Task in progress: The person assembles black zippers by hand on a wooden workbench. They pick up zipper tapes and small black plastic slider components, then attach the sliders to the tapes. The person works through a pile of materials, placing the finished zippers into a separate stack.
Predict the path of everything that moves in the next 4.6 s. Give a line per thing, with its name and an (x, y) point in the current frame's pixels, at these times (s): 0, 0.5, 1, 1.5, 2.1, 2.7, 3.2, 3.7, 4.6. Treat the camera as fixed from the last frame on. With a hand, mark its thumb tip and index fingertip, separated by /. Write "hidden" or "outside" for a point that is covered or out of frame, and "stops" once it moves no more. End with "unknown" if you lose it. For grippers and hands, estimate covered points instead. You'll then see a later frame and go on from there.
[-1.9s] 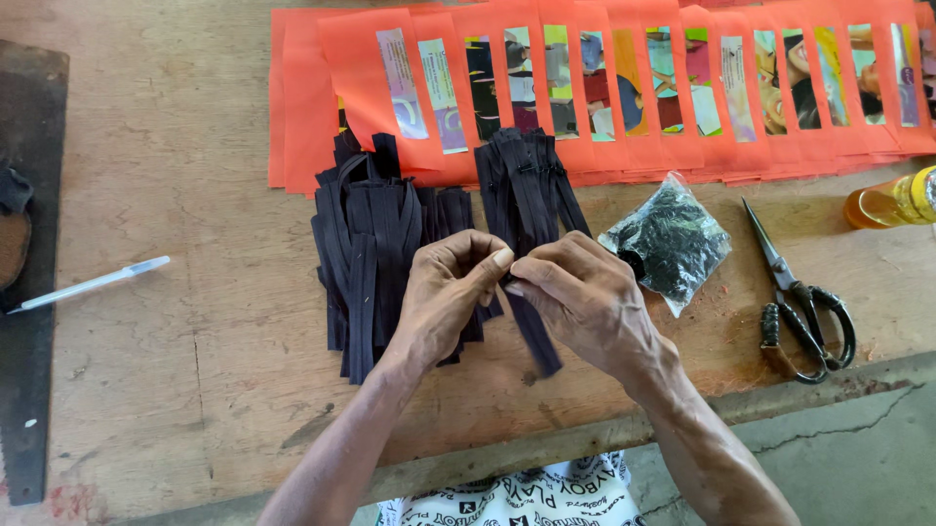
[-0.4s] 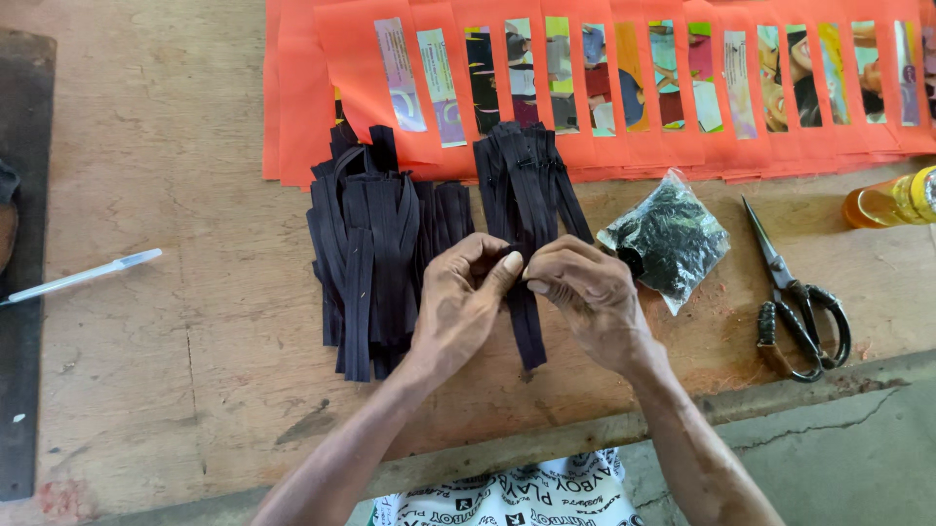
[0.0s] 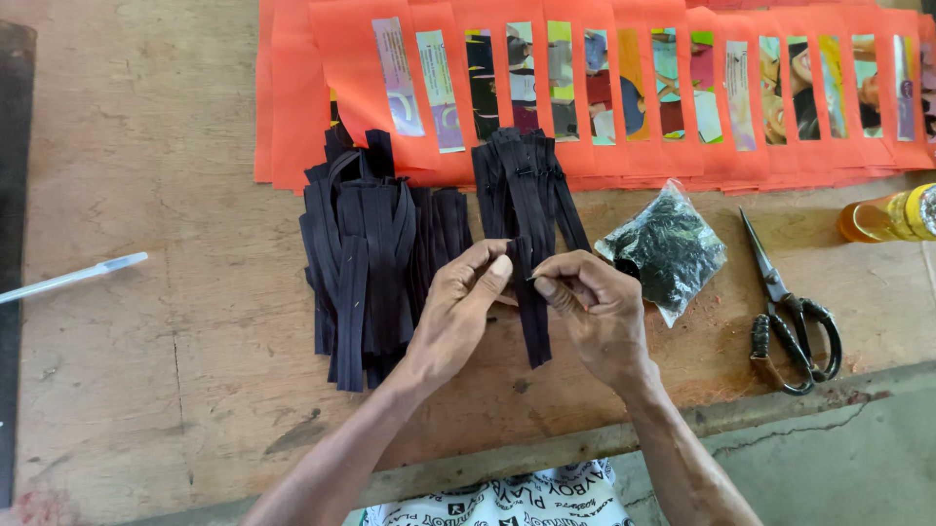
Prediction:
black zipper tape: (531, 304) (521, 311) (545, 215) hidden hidden hidden hidden hidden hidden
black zipper tape: hidden hidden hidden hidden hidden hidden hidden (506, 273) (562, 344)
large pile of black zipper tapes: (374, 259) (374, 259) (374, 259) (407, 263) (436, 282) (436, 285) (440, 270) stops
small stack of black zippers: (522, 187) (522, 187) (522, 187) (541, 203) (549, 186) (572, 177) stops
left hand: (513, 259)/(527, 254) (527, 302)/(528, 250) (474, 245)/(467, 212) (423, 231)/(405, 213) (458, 240)/(405, 186) (493, 251)/(466, 197) (428, 238)/(423, 204) (512, 249)/(491, 211) (563, 308)/(565, 299)
right hand: (539, 284)/(539, 278) (536, 261)/(538, 259) (541, 180)/(547, 171) (493, 227)/(489, 199) (498, 262)/(499, 231) (525, 236)/(534, 193) (463, 256)/(490, 254) (514, 260)/(515, 253) (576, 310)/(571, 295)

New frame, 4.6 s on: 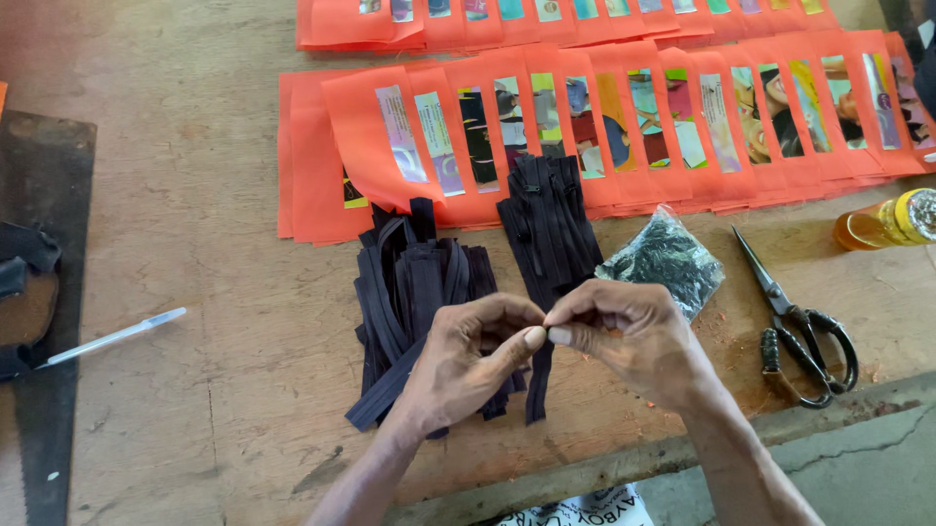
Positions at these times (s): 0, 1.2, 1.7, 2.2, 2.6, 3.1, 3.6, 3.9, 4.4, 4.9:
black zipper tape: (541, 370) (525, 354) (521, 372) (518, 366) (514, 365) (517, 358) (510, 362) (503, 364) (498, 366) (497, 368)
small black zipper slider: hidden hidden hidden hidden (566, 303) (524, 305) (520, 309) (517, 299) stops
left hand: (538, 335)/(542, 327) (509, 297)/(513, 301) (521, 318)/(520, 315) (525, 318)/(522, 302) (516, 319)/(510, 294) (511, 314)/(498, 286) (509, 310)/(494, 278) (509, 311)/(493, 276) (510, 311)/(484, 285) (509, 311)/(486, 288)
right hand: (551, 337)/(546, 323) (537, 337)/(518, 305) (604, 296)/(602, 282) (581, 298)/(579, 289) (574, 309)/(580, 299) (542, 318)/(539, 305) (533, 326)/(531, 316) (529, 296)/(522, 284) (531, 297)/(524, 284) (524, 305)/(517, 289)

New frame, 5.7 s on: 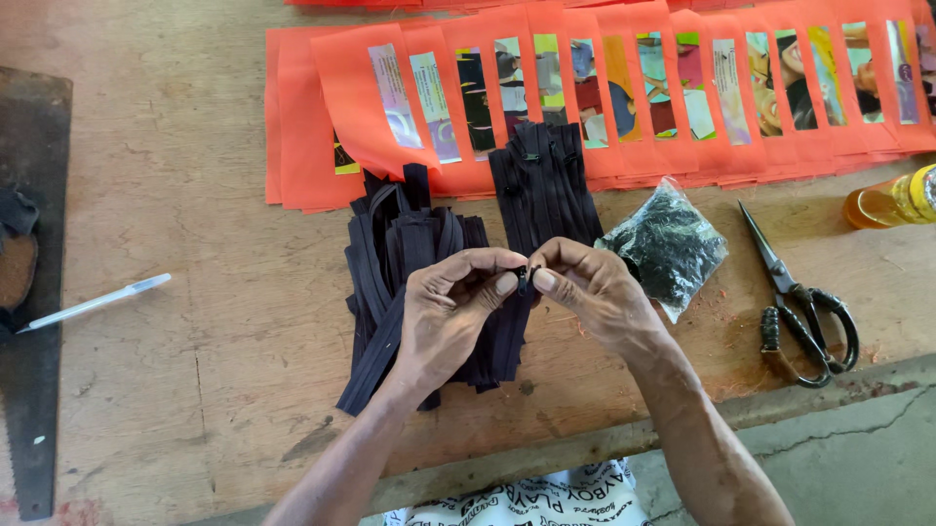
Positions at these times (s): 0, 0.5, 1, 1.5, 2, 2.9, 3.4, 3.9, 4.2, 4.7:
black zipper tape: (510, 327) (508, 330) (508, 332) (514, 329) (516, 329) (530, 323) (537, 337) (536, 318) (532, 324) (530, 315)
left hand: (513, 283)/(519, 262) (518, 287)/(524, 267) (518, 289)/(527, 270) (520, 287)/(530, 267) (520, 287)/(526, 267) (502, 263)/(519, 265) (511, 266)/(512, 277) (504, 260)/(509, 270) (463, 231)/(523, 255) (478, 232)/(521, 260)
right hand: (537, 279)/(534, 283) (537, 284)/(532, 283) (536, 288)/(529, 286) (538, 280)/(531, 278) (536, 280)/(532, 280) (532, 274)/(534, 277) (514, 315)/(531, 291) (531, 289)/(536, 285) (537, 271)/(544, 267) (536, 269)/(545, 263)

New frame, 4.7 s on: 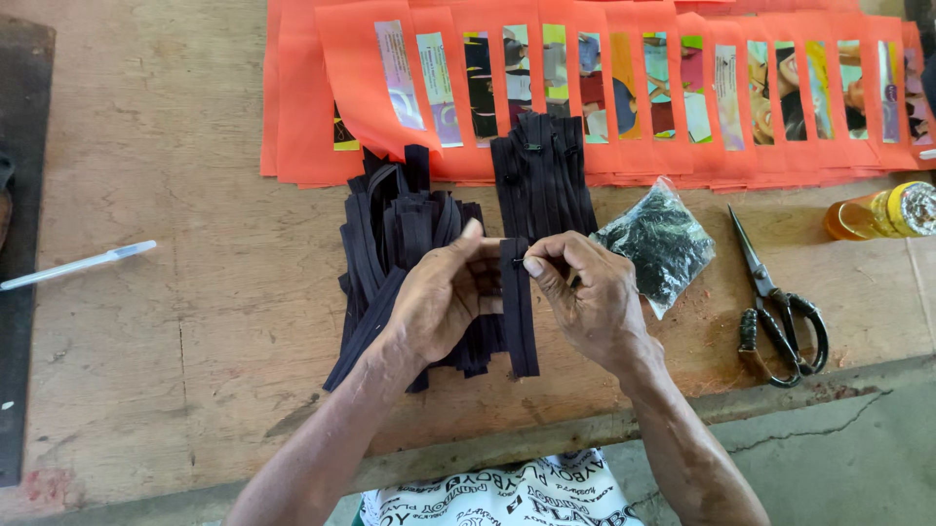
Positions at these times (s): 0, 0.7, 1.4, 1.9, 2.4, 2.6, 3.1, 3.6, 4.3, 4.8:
black zipper tape: (518, 307) (534, 349) (573, 201) hidden hidden hidden hidden hidden hidden hidden
black zipper tape: hidden hidden hidden hidden (513, 280) (537, 288) (546, 316) (555, 321) (539, 331) (543, 302)
left hand: (470, 223)/(512, 252) (526, 271)/(520, 258) (429, 239)/(440, 213) (429, 234)/(440, 210) (518, 263)/(511, 229) (547, 289)/(540, 254) (541, 274)/(547, 264) (534, 273)/(535, 275) (534, 275)/(530, 275) (512, 255)/(515, 256)
right hand: (526, 261)/(535, 256) (544, 300)/(536, 298) (566, 167)/(574, 146) (462, 248)/(473, 190) (513, 249)/(528, 229) (558, 244)/(555, 233) (554, 275)/(558, 255) (548, 277)/(549, 262) (543, 279)/(549, 269) (586, 243)/(580, 236)

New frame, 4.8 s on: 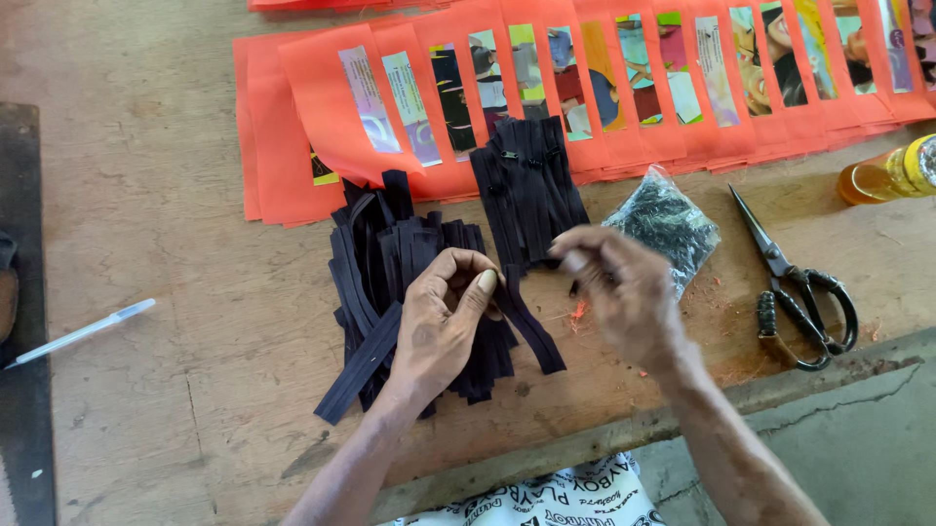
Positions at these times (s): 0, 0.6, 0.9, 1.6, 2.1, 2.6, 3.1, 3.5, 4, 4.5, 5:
black zipper tape: (528, 321) (529, 325) (524, 322) (515, 324) (513, 324) (515, 325) (512, 316) (515, 306) (506, 312) stops
small black zipper slider: hidden (570, 276) (575, 295) (510, 287) (511, 284) (509, 286) (503, 281) (493, 278) (498, 283) (504, 286) (506, 285)
left hand: (491, 275)/(495, 276) (513, 297)/(509, 280) (508, 299)/(494, 253) (507, 303)/(489, 256) (503, 303)/(481, 258) (507, 302)/(490, 263) (494, 297)/(492, 271) (487, 297)/(484, 272) (489, 295)/(494, 272) stops
right hand: (566, 256)/(559, 249) (586, 271)/(574, 262) (587, 299)/(584, 293) (523, 293)/(521, 276) (524, 285)/(519, 269) (522, 284)/(533, 240) (525, 293)/(521, 276) (537, 302)/(517, 276) (516, 292)/(516, 294) stops

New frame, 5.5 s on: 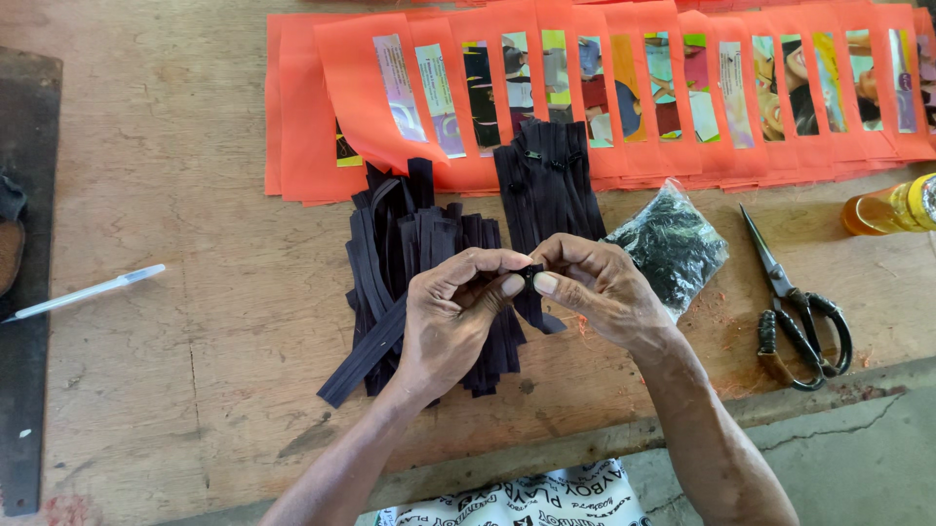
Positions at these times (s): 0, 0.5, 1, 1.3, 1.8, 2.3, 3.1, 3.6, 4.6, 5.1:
black zipper tape: (531, 305) (535, 304) (536, 298) (531, 290) (512, 296) (512, 298) (549, 314) (525, 327) (525, 318) (522, 319)
small black zipper slider: (529, 273) (528, 270) (528, 273) (528, 274) hidden hidden (535, 265) (533, 253) hidden hidden
left hand: (517, 284)/(525, 263) (526, 289)/(528, 260) (519, 286)/(529, 273) (515, 279)/(524, 263) (506, 266)/(509, 278) (508, 267)/(511, 277) (475, 244)/(532, 271) (539, 305)/(544, 256) (528, 288)/(536, 264) (530, 294)/(539, 270)
right hand: (539, 281)/(531, 277) (543, 278)/(538, 276) (541, 283)/(535, 279) (541, 279)/(536, 274) (524, 315)/(526, 289) (516, 312)/(520, 288) (542, 263)/(551, 262) (536, 258)/(548, 258) (534, 280)/(546, 271) (530, 280)/(552, 272)

